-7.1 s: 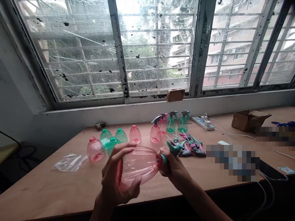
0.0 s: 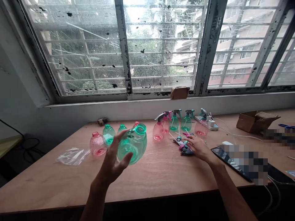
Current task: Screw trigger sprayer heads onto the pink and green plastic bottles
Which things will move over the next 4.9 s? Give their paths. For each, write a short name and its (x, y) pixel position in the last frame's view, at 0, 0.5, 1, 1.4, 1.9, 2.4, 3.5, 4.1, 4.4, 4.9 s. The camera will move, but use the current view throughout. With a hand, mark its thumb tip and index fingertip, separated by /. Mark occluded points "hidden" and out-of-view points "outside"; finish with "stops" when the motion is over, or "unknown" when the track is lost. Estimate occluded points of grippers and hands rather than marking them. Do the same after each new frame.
green plastic bottle: (132, 145) (130, 148) (124, 150) (125, 152) (141, 160) (147, 160) (148, 158) (147, 154) (147, 158) (147, 157)
teal and grey trigger sprayer head: hidden (194, 148) (214, 133) (219, 144) (202, 150) (187, 155) (193, 160) (188, 155) stops
left hand: (132, 150)/(128, 132) (128, 152)/(125, 132) (130, 162)/(122, 134) (130, 165)/(122, 137) (147, 182)/(140, 143) (155, 187)/(142, 142) (135, 187)/(121, 135) (135, 171)/(126, 135) (132, 171)/(125, 137) (140, 176)/(129, 134)
right hand: (186, 144)/(183, 140) (182, 148)/(183, 143) (216, 137)/(208, 122) (221, 141)/(214, 136) (203, 146)/(193, 143) (172, 162)/(171, 150) (172, 166)/(176, 154) (173, 159)/(172, 152) stops

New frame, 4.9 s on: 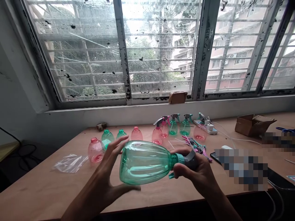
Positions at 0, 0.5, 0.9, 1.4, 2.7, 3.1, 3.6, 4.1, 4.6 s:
teal and grey trigger sprayer head: (187, 160) (192, 161) (192, 157) (193, 161) (192, 163) (191, 162) (195, 161) (192, 162) (195, 162)
left hand: (138, 183)/(128, 140) (134, 178)/(122, 139) (142, 176)/(128, 138) (137, 181)/(125, 141) (131, 203)/(128, 144) (143, 182)/(125, 138) (133, 180)/(127, 144) (129, 190)/(129, 140) (140, 185)/(127, 141)
right hand: (171, 165)/(172, 156) (173, 166)/(176, 153) (178, 160)/(175, 153) (174, 167)/(175, 156) (175, 167)/(175, 160) (175, 165)/(172, 161) (180, 165)/(176, 159) (175, 168)/(174, 159) (179, 166)/(177, 158)

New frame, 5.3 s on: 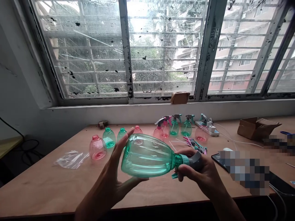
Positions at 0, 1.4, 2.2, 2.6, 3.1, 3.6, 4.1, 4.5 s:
green plastic bottle: (148, 156) (153, 165) (152, 164) (148, 167) (149, 161) (148, 158) (151, 162) (151, 156)
teal and grey trigger sprayer head: (192, 161) (198, 161) (198, 161) (196, 168) (195, 166) (194, 163) (198, 163) (195, 161)
left hand: (144, 172)/(128, 136) (144, 181)/(132, 139) (147, 193)/(134, 140) (134, 216)/(118, 140) (135, 174)/(126, 138) (129, 186)/(132, 134) (139, 193)/(131, 140) (141, 188)/(133, 137)
right hand: (176, 164)/(175, 158) (178, 167)/(178, 157) (176, 168)/(176, 158) (173, 182)/(177, 163) (172, 177)/(177, 160) (171, 173)/(176, 158) (177, 171)/(179, 158) (174, 166)/(176, 155)

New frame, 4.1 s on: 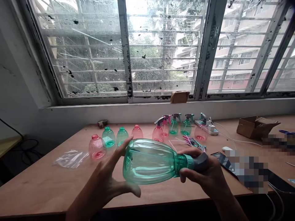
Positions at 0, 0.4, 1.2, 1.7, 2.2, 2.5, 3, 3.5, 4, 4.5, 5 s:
green plastic bottle: (150, 161) (150, 155) (153, 156) (150, 151) (145, 158) (150, 162) (149, 160) (148, 160) (154, 161) (145, 162) (150, 157)
teal and grey trigger sprayer head: (197, 162) (194, 160) (196, 158) (192, 159) (190, 162) (193, 160) (194, 163) (193, 163) (200, 161) (189, 167) (192, 159)
left hand: (138, 193)/(130, 139) (140, 187)/(132, 136) (142, 174)/(133, 136) (137, 172)/(132, 134) (123, 188)/(126, 137) (130, 175)/(127, 140) (134, 190)/(129, 140) (125, 183)/(126, 139) (136, 179)/(132, 144) (126, 178)/(134, 145) (133, 170)/(128, 141)
right hand: (176, 170)/(178, 157) (174, 165)/(175, 154) (177, 164)/(177, 156) (173, 163)/(174, 155) (170, 171)/(172, 160) (176, 168)/(174, 159) (174, 171)/(175, 158) (176, 172)/(175, 161) (181, 169)/(181, 155) (167, 179)/(170, 163) (178, 164)/(176, 156)

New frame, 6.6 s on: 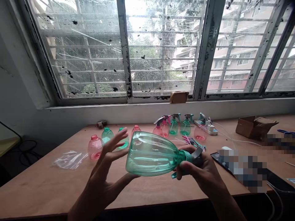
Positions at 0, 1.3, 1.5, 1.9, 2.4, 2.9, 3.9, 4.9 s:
green plastic bottle: (153, 154) (151, 155) (149, 154) (149, 151) (150, 150) (154, 152) (153, 156) (146, 159)
teal and grey trigger sprayer head: (194, 157) (195, 161) (194, 164) (194, 163) (195, 160) (199, 160) (197, 163) (193, 169)
left hand: (135, 169)/(133, 151) (127, 162)/(129, 142) (134, 174)/(130, 146) (134, 164)/(135, 149) (135, 172)/(132, 144) (133, 168)/(133, 144) (133, 171)/(132, 151) (131, 170)/(126, 142)
right hand: (179, 161)/(176, 154) (173, 172)/(177, 155) (173, 175)/(176, 156) (169, 172)/(175, 155) (172, 167)/(175, 155) (175, 165)/(178, 153) (173, 169)/(178, 154) (168, 173)/(173, 160)

